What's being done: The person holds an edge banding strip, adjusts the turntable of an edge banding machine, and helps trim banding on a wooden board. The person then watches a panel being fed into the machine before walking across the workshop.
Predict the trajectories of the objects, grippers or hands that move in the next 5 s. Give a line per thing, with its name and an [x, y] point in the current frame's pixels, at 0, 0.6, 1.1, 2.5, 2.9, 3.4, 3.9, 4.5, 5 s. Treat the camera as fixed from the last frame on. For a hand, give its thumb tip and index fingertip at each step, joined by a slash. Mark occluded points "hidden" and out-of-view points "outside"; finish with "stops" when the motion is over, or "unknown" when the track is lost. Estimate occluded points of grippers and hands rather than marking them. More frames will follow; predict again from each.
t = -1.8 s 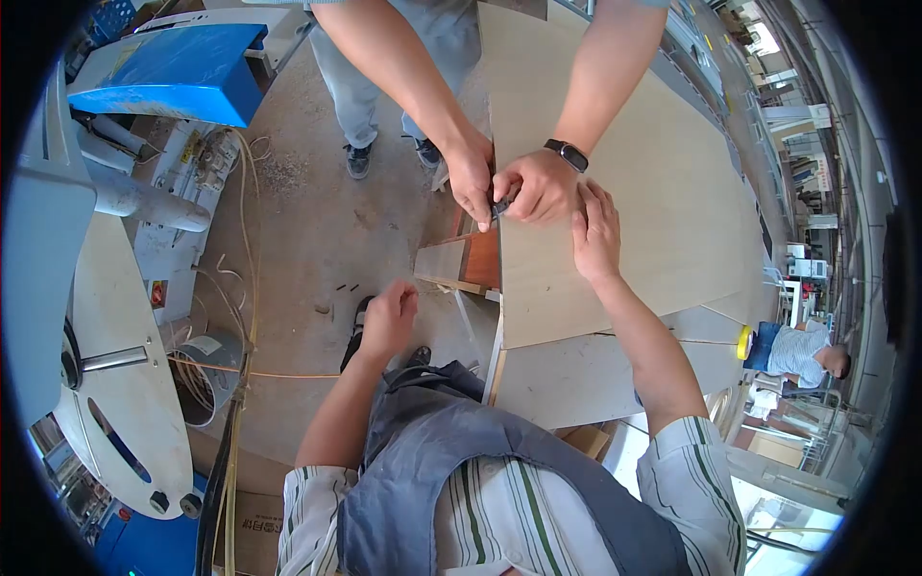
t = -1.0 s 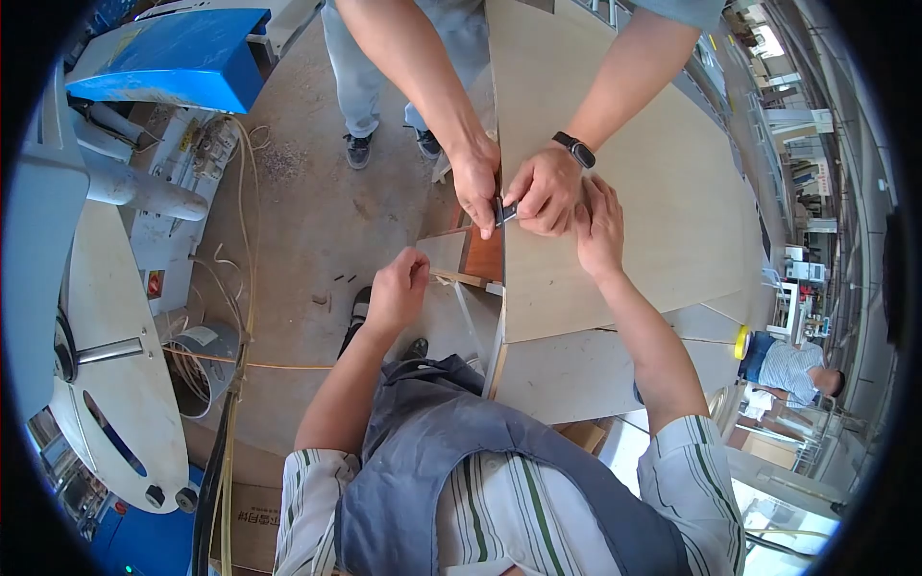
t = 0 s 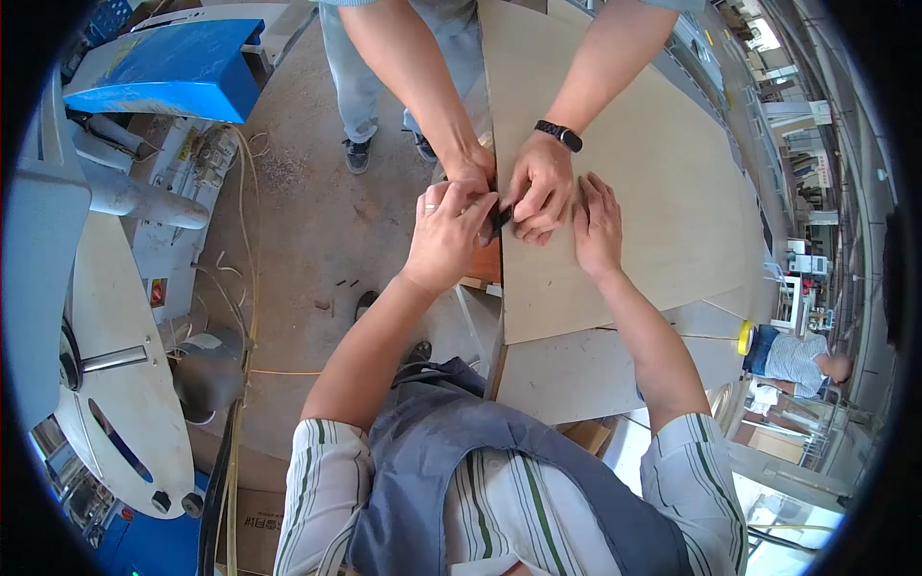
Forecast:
large light wooden board: [622, 173] [622, 173] [622, 173] [622, 173] [622, 173] [625, 181] [653, 190] [641, 185] [655, 182]
left hand: [478, 222]/[493, 200] [482, 223]/[486, 216] [467, 256]/[468, 254] outside unknown

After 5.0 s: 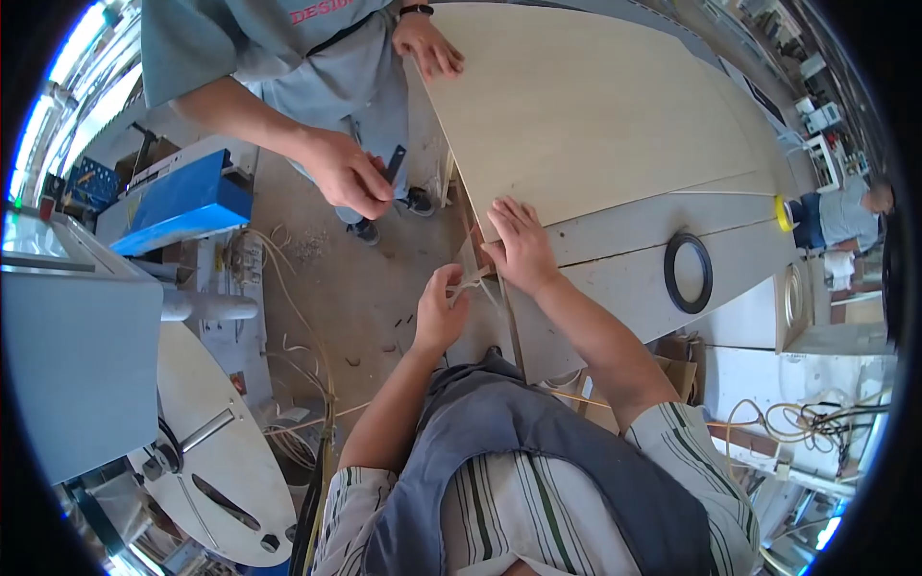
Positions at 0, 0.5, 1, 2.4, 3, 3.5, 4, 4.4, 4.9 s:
large light wooden board: [598, 108] [566, 93] [596, 90] stops
left hand: [462, 298]/[456, 270] [436, 231]/[428, 209] [464, 253]/[442, 225] [424, 415]/[403, 400] [424, 429]/[404, 415] [423, 428]/[407, 413] [418, 430]/[409, 418] [417, 426]/[409, 414] [415, 410]/[407, 398]
right hand: [488, 247]/[488, 212] [482, 172]/[471, 159] [487, 175]/[476, 165] [491, 161]/[487, 155] [490, 162]/[487, 157] [490, 161]/[486, 156] [505, 179]/[502, 179] [572, 249]/[576, 259] [599, 305]/[598, 311]

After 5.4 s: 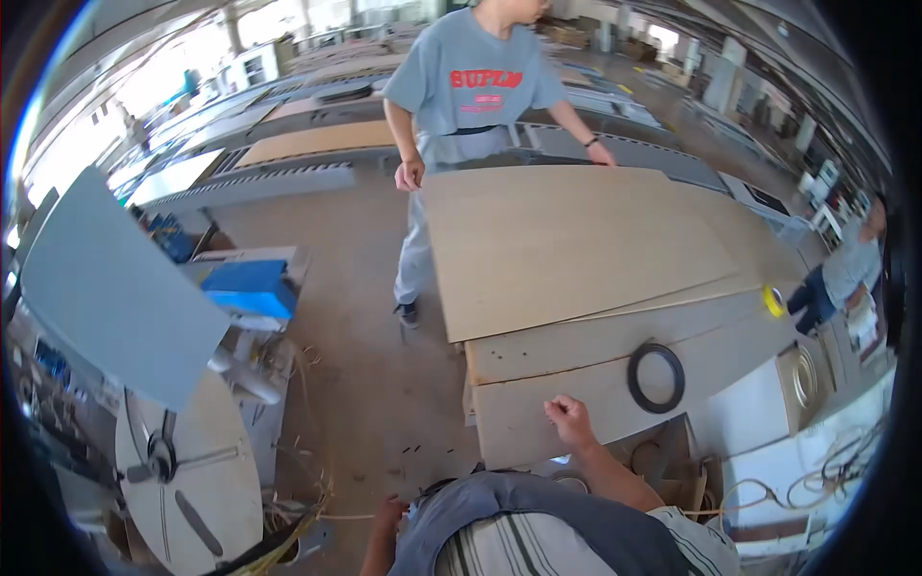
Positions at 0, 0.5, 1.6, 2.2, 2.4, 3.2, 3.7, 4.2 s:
left hand: [406, 494]/[404, 486] [416, 461]/[419, 456] [395, 514]/[401, 512] stops

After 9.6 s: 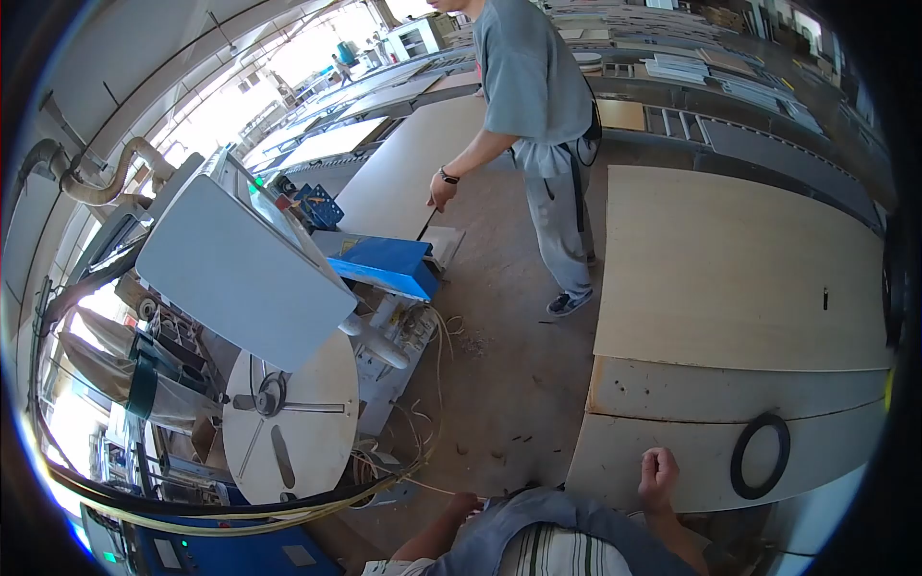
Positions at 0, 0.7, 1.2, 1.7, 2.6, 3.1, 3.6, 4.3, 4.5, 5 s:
left hand: [478, 502]/[478, 504] [483, 502]/[482, 505] [482, 506]/[480, 503] [482, 504]/[480, 501] [480, 503]/[479, 506] [479, 503]/[479, 506] [478, 503]/[479, 507] [475, 513]/[473, 518] [472, 529]/[468, 534] [472, 526]/[468, 531]

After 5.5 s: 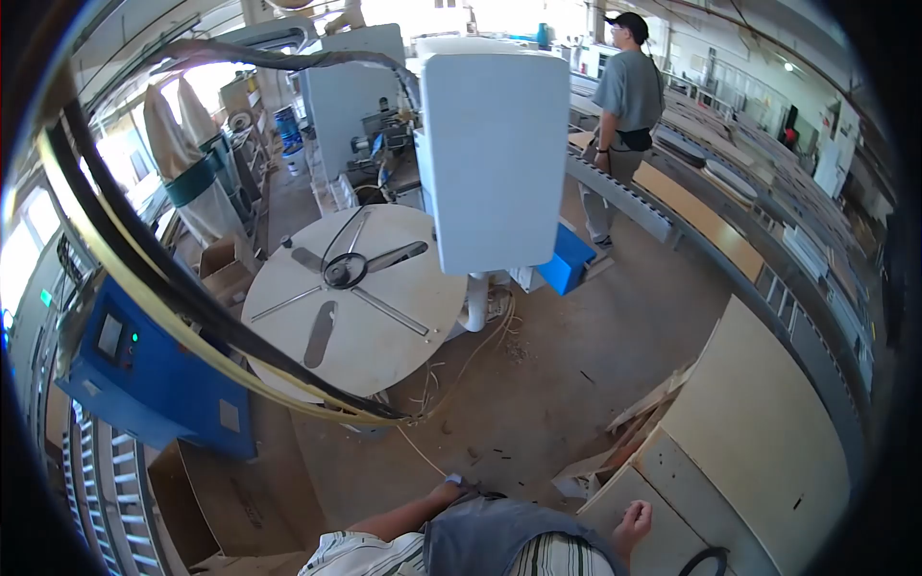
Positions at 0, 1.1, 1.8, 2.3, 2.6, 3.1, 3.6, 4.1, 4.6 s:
left hand: [450, 499]/[444, 504] [406, 548]/[408, 552] [376, 552]/[376, 556] [318, 518]/[319, 522] [321, 534]/[321, 537] [295, 509]/[297, 507] [255, 480]/[258, 479] [205, 422]/[209, 422] [213, 327]/[217, 329]
right hand: [635, 505]/[630, 507] [519, 479]/[516, 480] [455, 503]/[457, 500] [340, 465]/[345, 466] [316, 455]/[319, 456] [288, 425]/[288, 430] [250, 356]/[250, 360] [225, 304]/[228, 305] [221, 246]/[224, 247]

